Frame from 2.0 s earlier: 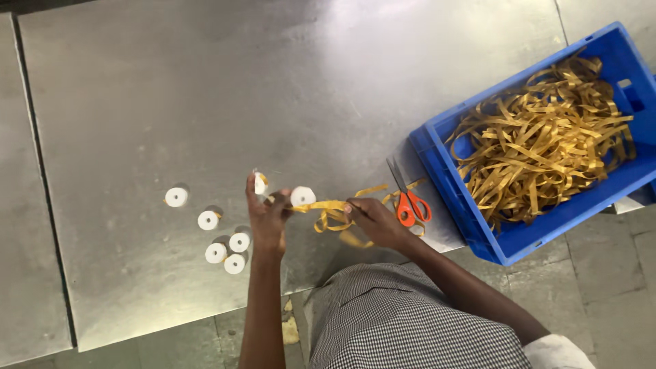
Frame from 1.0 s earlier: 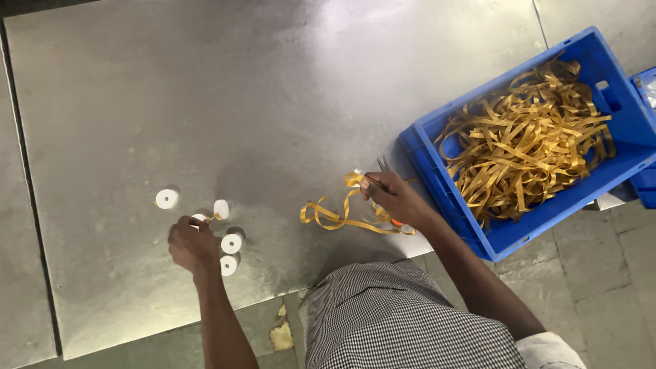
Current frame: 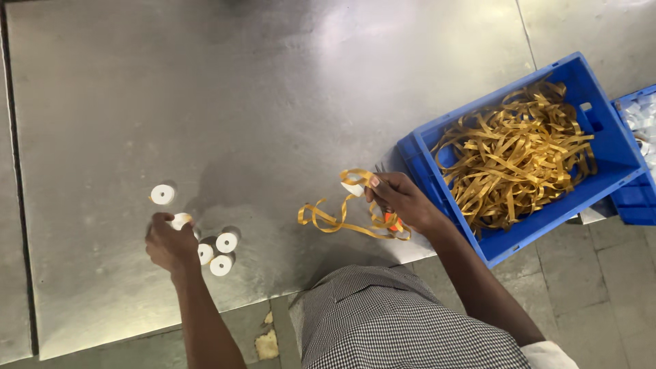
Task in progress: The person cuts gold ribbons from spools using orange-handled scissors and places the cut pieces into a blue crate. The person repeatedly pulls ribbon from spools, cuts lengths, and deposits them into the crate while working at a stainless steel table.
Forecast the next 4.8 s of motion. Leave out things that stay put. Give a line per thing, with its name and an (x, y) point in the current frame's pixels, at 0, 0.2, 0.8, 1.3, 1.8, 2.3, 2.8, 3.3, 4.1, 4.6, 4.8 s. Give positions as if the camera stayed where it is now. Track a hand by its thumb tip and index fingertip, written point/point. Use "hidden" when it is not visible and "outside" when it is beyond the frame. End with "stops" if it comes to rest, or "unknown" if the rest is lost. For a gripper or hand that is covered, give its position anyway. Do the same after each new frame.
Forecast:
white spool of gold ribbon: (353, 186) (357, 187) (352, 195) (345, 202) (344, 204) (347, 203) (298, 204) (301, 221) (307, 248) (314, 247) (313, 247)
white ribbon spool: (181, 220) (169, 221) (164, 224) (191, 221) stops
loose length of gold ribbon: (338, 215) (338, 217) (337, 219) (333, 218) (332, 219) (360, 221) (345, 211) (340, 214) (351, 201) stops
left hand: (186, 223)/(172, 219) (175, 215)/(170, 206) (161, 222)/(155, 206) (186, 234)/(178, 227) (188, 244)/(180, 216) (344, 212)/(342, 195) (295, 204)/(288, 186) (304, 225)/(298, 208) (322, 261)/(303, 247) (329, 264)/(317, 244) (326, 265)/(318, 241)
right hand: (372, 178)/(371, 203) (371, 181)/(370, 204) (364, 193)/(367, 212) (357, 203)/(360, 219) (355, 204)/(357, 219) (369, 194)/(362, 224) (382, 190)/(378, 210) (356, 219)/(354, 186) (369, 236)/(380, 230) (387, 235)/(396, 236) (387, 237)/(404, 237)

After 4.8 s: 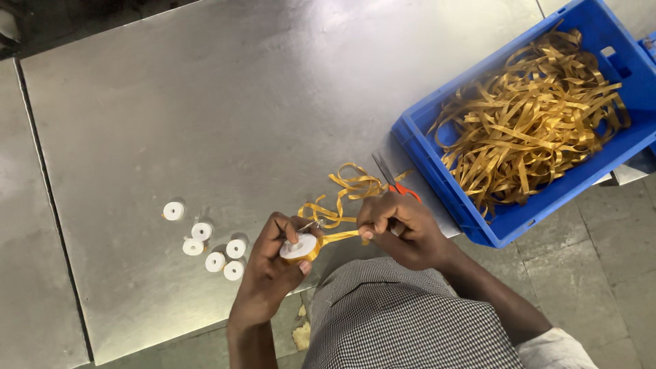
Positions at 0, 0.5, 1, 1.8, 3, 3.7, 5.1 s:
orange-handled scissors: (396, 186) (396, 186) (396, 186) (396, 186) (396, 186) (420, 206) (403, 223)
white spool of gold ribbon: (299, 247) (293, 245) (290, 241) (286, 246) (295, 220) (320, 183) (331, 201)
left hand: (309, 264)/(296, 242) (305, 264)/(285, 240) (305, 257)/(278, 235) (309, 257)/(298, 234) (312, 218)/(311, 219) (329, 173)/(336, 183) (344, 201)/(344, 206)
right hand: (367, 231)/(381, 230) (366, 245)/(383, 248) (358, 259)/(380, 262) (375, 180)/(378, 170) (396, 165)/(402, 157) (416, 228)/(409, 218) (398, 264)/(392, 250)

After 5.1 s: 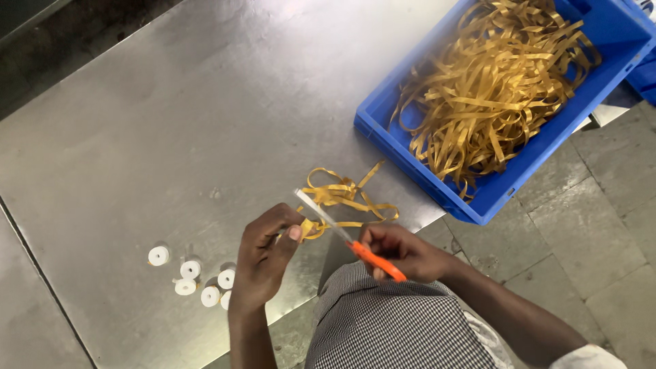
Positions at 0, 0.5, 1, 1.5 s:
orange-handled scissors: (355, 245) (396, 190) (390, 195) (357, 218)
white spool of gold ribbon: (287, 232) (194, 268) (188, 293) (237, 352)
left hand: (299, 229)/(303, 233) (210, 259)/(192, 252) (196, 285)/(180, 281) (230, 353)/(236, 341)
right hand: (373, 273)/(367, 258) (401, 201)/(410, 188) (388, 211)/(391, 202) (229, 316)/(202, 301)

